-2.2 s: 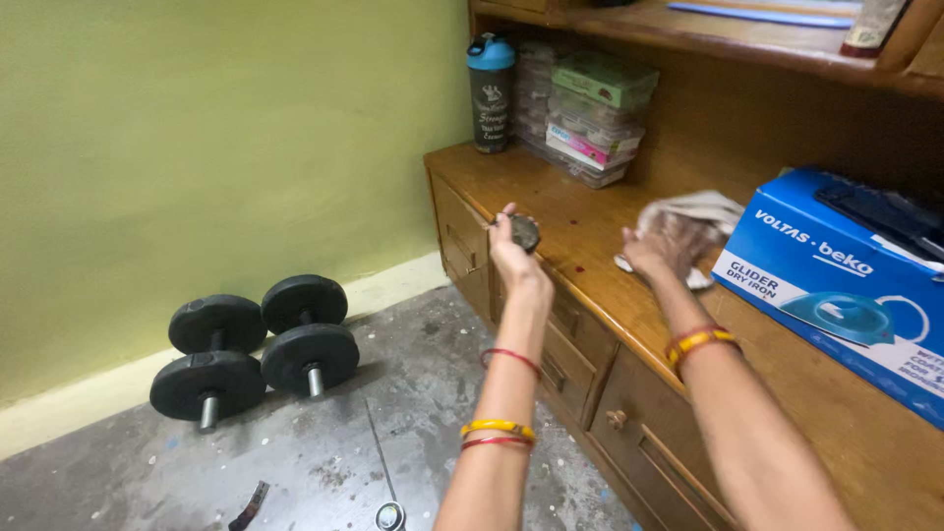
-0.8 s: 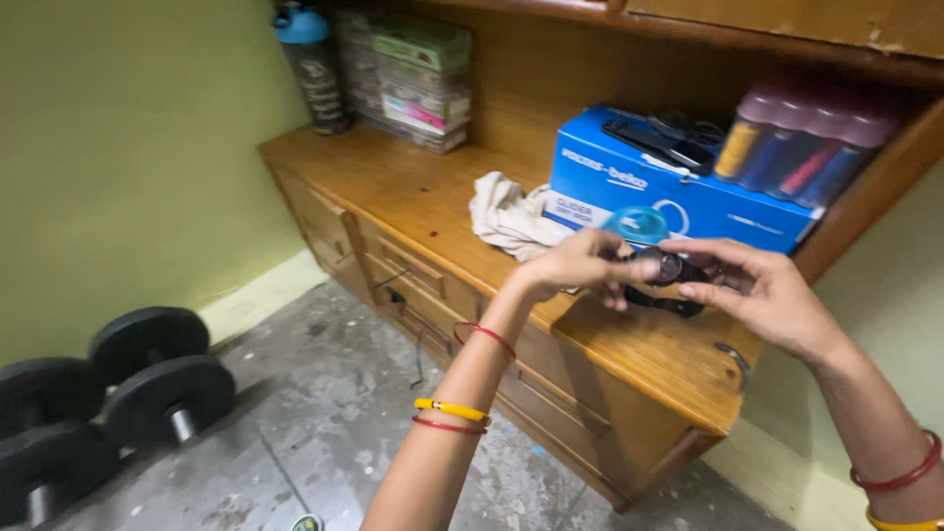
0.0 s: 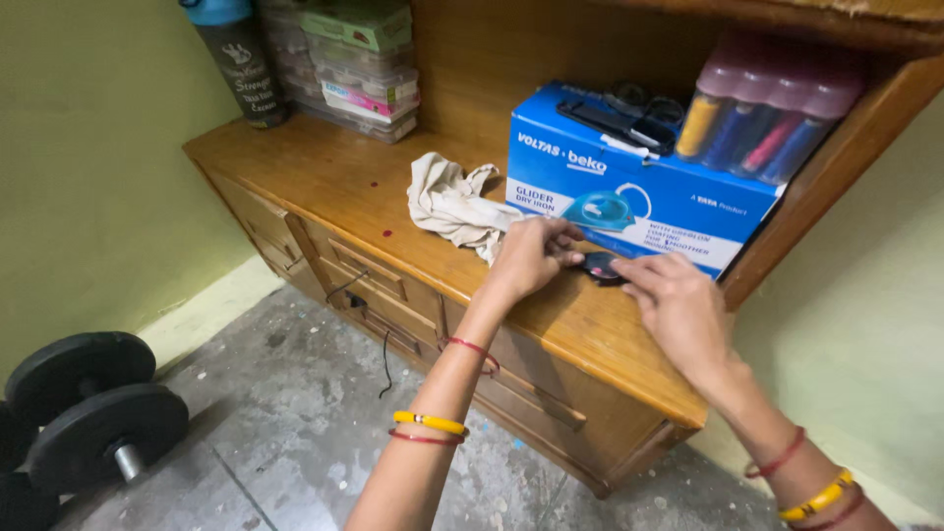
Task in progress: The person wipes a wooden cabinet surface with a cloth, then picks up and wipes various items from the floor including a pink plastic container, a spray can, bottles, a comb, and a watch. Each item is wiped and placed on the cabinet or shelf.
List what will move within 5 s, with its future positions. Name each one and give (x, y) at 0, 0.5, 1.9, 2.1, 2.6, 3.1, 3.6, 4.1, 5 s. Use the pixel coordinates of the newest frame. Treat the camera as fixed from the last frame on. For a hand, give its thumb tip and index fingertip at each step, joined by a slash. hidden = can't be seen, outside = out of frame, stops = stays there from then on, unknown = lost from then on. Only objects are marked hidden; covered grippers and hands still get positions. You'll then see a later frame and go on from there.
off-white cloth: (454, 207) (454, 207) (454, 207) (454, 207) (454, 207) (454, 207) (454, 207) (463, 232) (411, 171)
black round-dial wristwatch: (600, 267) (571, 243) (553, 257) stops
black rectangular smartwatch: (612, 125) (612, 125) (571, 156) (595, 149) (594, 145) (564, 146) (568, 92) (414, 189) (387, 201)
left hand: (579, 259)/(580, 237) (555, 227)/(551, 201) (507, 129)/(555, 142) (537, 115)/(542, 128) (557, 127)/(539, 82) (530, 119)/(537, 110) (519, 109)/(521, 83) (383, 165)/(373, 148) (308, 166)/(368, 153)
right hand: (627, 290)/(617, 266) (632, 205)/(613, 187) (593, 135)/(560, 120) (584, 137)/(554, 125) (605, 112)/(597, 107) (591, 137)/(570, 121) (581, 107)/(584, 86) (449, 201)/(443, 180) (449, 153)/(451, 123)

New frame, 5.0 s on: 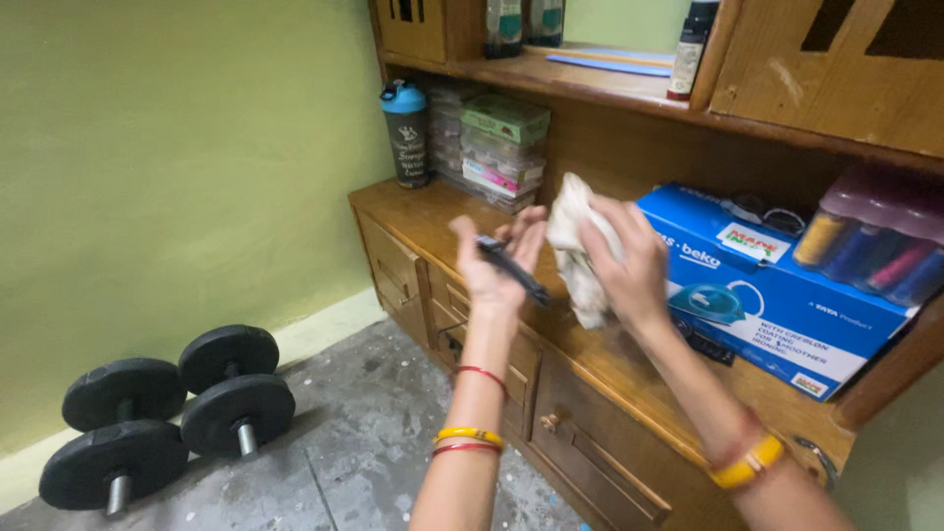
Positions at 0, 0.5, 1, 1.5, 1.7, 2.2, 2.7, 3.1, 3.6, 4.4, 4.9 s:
off-white cloth: (578, 248) (553, 305) (626, 354) (626, 354) (626, 354) (626, 354) (626, 354) (626, 354) (626, 354) (577, 305) (480, 329)
black rectangular smartwatch: (507, 265) (493, 266) (538, 260) (647, 211) (693, 210) (700, 221) (700, 221) (700, 221) (693, 219) (705, 219) (705, 219)
left hand: (459, 230)/(508, 225) (455, 233)/(487, 211) (507, 223)/(546, 186) (525, 224)/(572, 203) (524, 224)/(570, 206) (536, 221)/(586, 205) (536, 219)/(587, 205) (542, 221)/(593, 209) (553, 219)/(602, 209) (515, 245)/(535, 247) (471, 259)/(462, 248)
right hand: (589, 235)/(594, 213) (544, 314)/(546, 292) (559, 270)/(570, 246) (652, 234)/(668, 211) (687, 218)/(708, 198) (707, 208)/(720, 195) (745, 218)/(752, 190) (700, 206)/(715, 167) (678, 217)/(683, 191) (575, 343)/(556, 294) (492, 308)/(480, 299)

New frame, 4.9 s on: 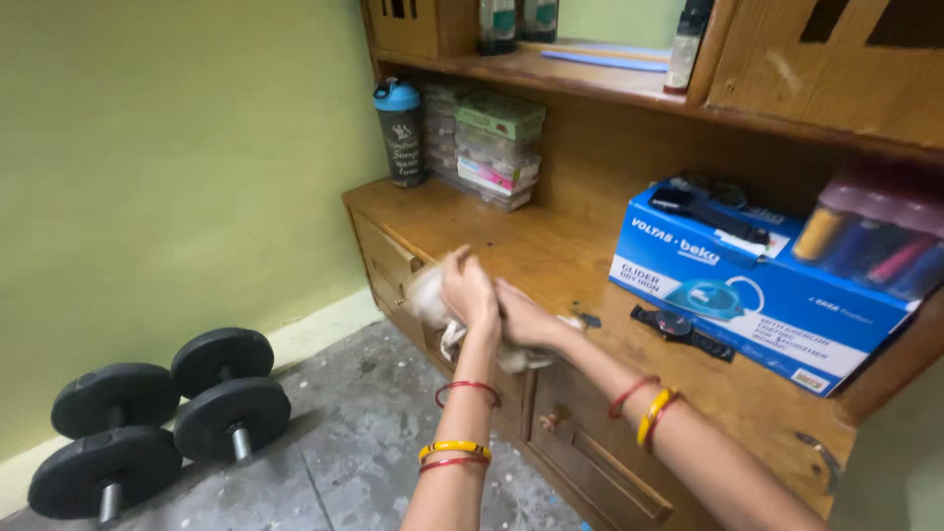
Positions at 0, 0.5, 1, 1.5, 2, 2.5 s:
off-white cloth: (479, 322) (525, 221) (484, 269) (608, 392) (738, 400) (587, 348)
black round-dial wristwatch: (673, 324) (673, 324) (673, 324) (673, 324) (678, 331) (503, 264)
left hand: (468, 251)/(459, 240) (486, 265)/(456, 248) (489, 257)/(463, 245) (585, 251)/(577, 261) (679, 340)/(660, 308) (515, 237)/(507, 257)
right hand: (491, 301)/(478, 292) (502, 223)/(519, 204) (473, 285)/(475, 245) (601, 369)/(580, 360) (736, 401)/(763, 365) (578, 323)/(550, 295)

